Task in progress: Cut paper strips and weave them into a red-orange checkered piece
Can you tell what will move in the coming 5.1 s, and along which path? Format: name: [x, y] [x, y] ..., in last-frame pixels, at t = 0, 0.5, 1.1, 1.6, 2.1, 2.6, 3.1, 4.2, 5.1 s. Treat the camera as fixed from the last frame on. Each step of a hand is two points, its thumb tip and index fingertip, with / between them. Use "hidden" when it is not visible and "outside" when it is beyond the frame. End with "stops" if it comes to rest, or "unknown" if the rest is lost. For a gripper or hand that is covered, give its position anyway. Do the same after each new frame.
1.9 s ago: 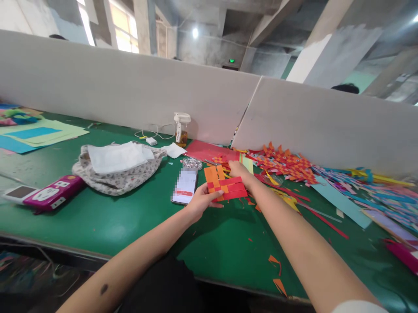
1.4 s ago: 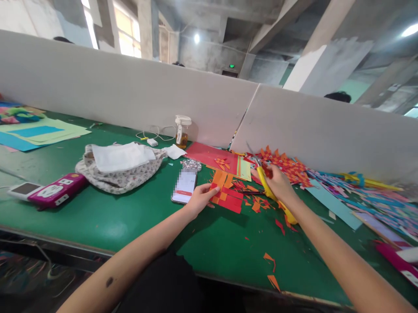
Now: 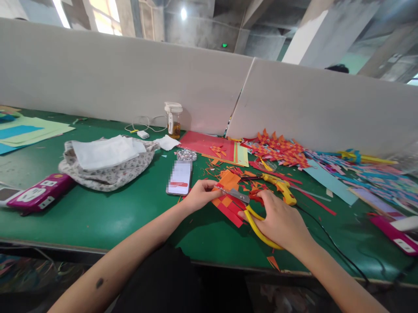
red-orange checkered woven paper piece: [229, 198] [229, 198] [229, 198] [229, 198] [228, 199] [230, 199] [229, 199] [225, 190] [217, 179]
scissors with yellow and red handles: [251, 209] [252, 207] [251, 206] [252, 206] [251, 205] [254, 206] [253, 206] [270, 193] [255, 216]
left hand: [226, 192]/[226, 192] [226, 191]/[225, 191] [225, 191]/[225, 191] [226, 191]/[225, 192] [226, 192]/[227, 191] [226, 194]/[228, 192] [227, 194]/[228, 192] [223, 184]/[222, 183] [220, 183]/[214, 177]
right hand: [249, 209]/[256, 200] [250, 209]/[256, 200] [245, 208]/[257, 201] [245, 208]/[258, 204] [245, 209]/[256, 203] [247, 209]/[261, 205] [247, 210]/[261, 206] [260, 192]/[267, 193] [247, 217]/[260, 216]

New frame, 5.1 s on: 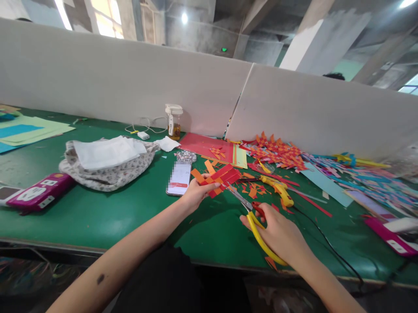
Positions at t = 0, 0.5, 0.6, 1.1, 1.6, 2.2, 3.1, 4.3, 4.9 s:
scissors with yellow and red handles: [253, 217] [247, 212] [245, 209] [240, 202] [241, 201] [242, 201] [242, 199] [257, 191] [258, 173]
right hand: [245, 217]/[258, 217] [238, 212]/[254, 209] [237, 210]/[253, 206] [231, 206]/[248, 199] [232, 204]/[249, 201] [233, 202]/[250, 200] [233, 202]/[251, 201] [245, 189]/[253, 203] [239, 177]/[250, 177]

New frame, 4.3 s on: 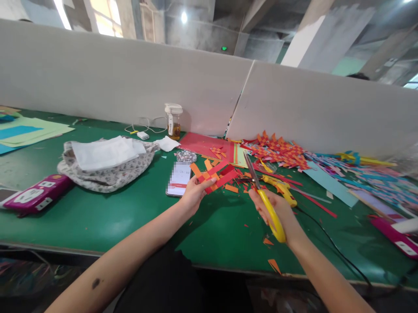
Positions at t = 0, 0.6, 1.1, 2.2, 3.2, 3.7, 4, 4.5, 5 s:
red-orange checkered woven paper piece: [213, 177] [218, 184] [220, 184] [225, 189] [225, 190] [218, 187] stops
scissors with yellow and red handles: [260, 191] [261, 173] [273, 175] [255, 181] [251, 183] [227, 192] [231, 188] [229, 192] [231, 192]
left hand: [217, 178]/[214, 174] [224, 186]/[216, 179] [219, 187]/[218, 185] [227, 190]/[224, 184] [217, 178]/[216, 180] [212, 172]/[210, 174] [213, 172]/[211, 174] stops
right hand: [247, 190]/[256, 204] [240, 177]/[252, 177] [256, 170]/[258, 177] [233, 184]/[246, 182] [237, 182]/[247, 180] [223, 193]/[231, 190] [226, 191]/[234, 190] [224, 193]/[231, 190] [225, 193]/[235, 196]

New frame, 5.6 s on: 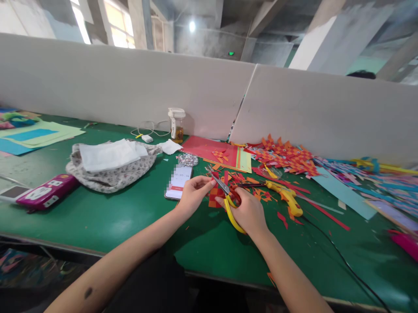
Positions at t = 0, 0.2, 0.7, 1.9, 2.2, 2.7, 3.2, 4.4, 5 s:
red-orange checkered woven paper piece: [217, 194] [218, 195] [209, 189] [208, 191] [208, 191] [209, 193] [211, 193] [218, 191] [214, 190]
scissors with yellow and red handles: [229, 197] [229, 197] [236, 191] [228, 196] [228, 196] [229, 196] [243, 188] [253, 185] [227, 195]
left hand: [216, 181]/[214, 183] [217, 182]/[215, 184] [208, 174]/[200, 177] [214, 180]/[211, 178] [213, 180]/[211, 177] [216, 182]/[215, 180] [215, 181]/[212, 179] [212, 177]/[211, 176] [212, 178]/[211, 178]
right hand: [222, 198]/[233, 200] [222, 198]/[234, 202] [229, 190]/[239, 196] [222, 197]/[231, 200] [222, 197]/[233, 204] [223, 197]/[231, 200] [232, 187]/[240, 198] [234, 189]/[245, 189] [219, 199]/[231, 200]

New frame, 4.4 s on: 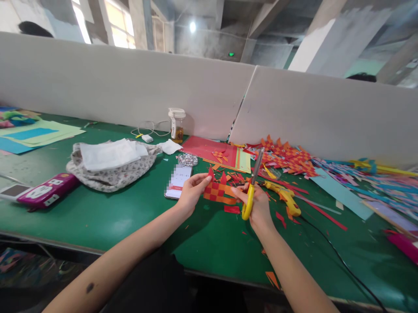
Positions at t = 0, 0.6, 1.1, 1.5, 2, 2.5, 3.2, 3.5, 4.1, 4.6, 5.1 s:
scissors with yellow and red handles: [252, 185] [226, 195] [227, 196] [227, 195] [228, 195] [229, 195] [227, 196] [227, 195] [228, 196] [253, 185] [246, 186]
right hand: [233, 188]/[244, 189] [219, 199]/[230, 200] [220, 198]/[229, 199] [219, 198]/[229, 199] [221, 197]/[230, 199] [222, 196]/[232, 201] [222, 198]/[230, 198] [222, 198]/[229, 198] [221, 197]/[230, 200] [234, 186]/[239, 186] [229, 190]/[239, 189]

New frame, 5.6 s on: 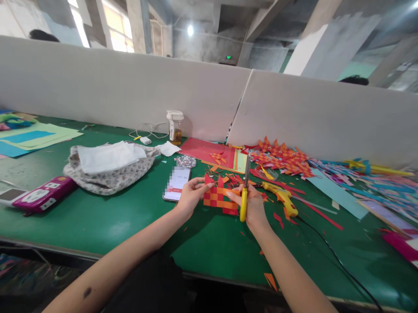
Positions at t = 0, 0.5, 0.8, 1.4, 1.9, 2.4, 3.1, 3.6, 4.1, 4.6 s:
red-orange checkered woven paper piece: [217, 196] [215, 193] [215, 192] [216, 192] [226, 192] [215, 196] [211, 189] stops
scissors with yellow and red handles: [245, 189] [245, 188] [249, 187] [249, 186] [253, 187] [238, 190] [223, 198] [222, 198] [223, 197] [231, 196]
left hand: [214, 184]/[210, 181] [210, 180]/[211, 181] [208, 179]/[209, 180] [217, 190]/[214, 184] [211, 203]/[230, 198] [211, 182]/[209, 183] [205, 177]/[204, 176] [208, 180]/[207, 179] [210, 181]/[208, 181] [206, 177]/[202, 179]
right hand: [228, 191]/[239, 191] [228, 191]/[239, 190] [231, 189]/[242, 189] [232, 189]/[242, 188] [231, 190]/[242, 188] [225, 193]/[235, 189] [218, 199]/[226, 200] [217, 200]/[225, 200] [217, 199]/[228, 204] [221, 195]/[235, 204]

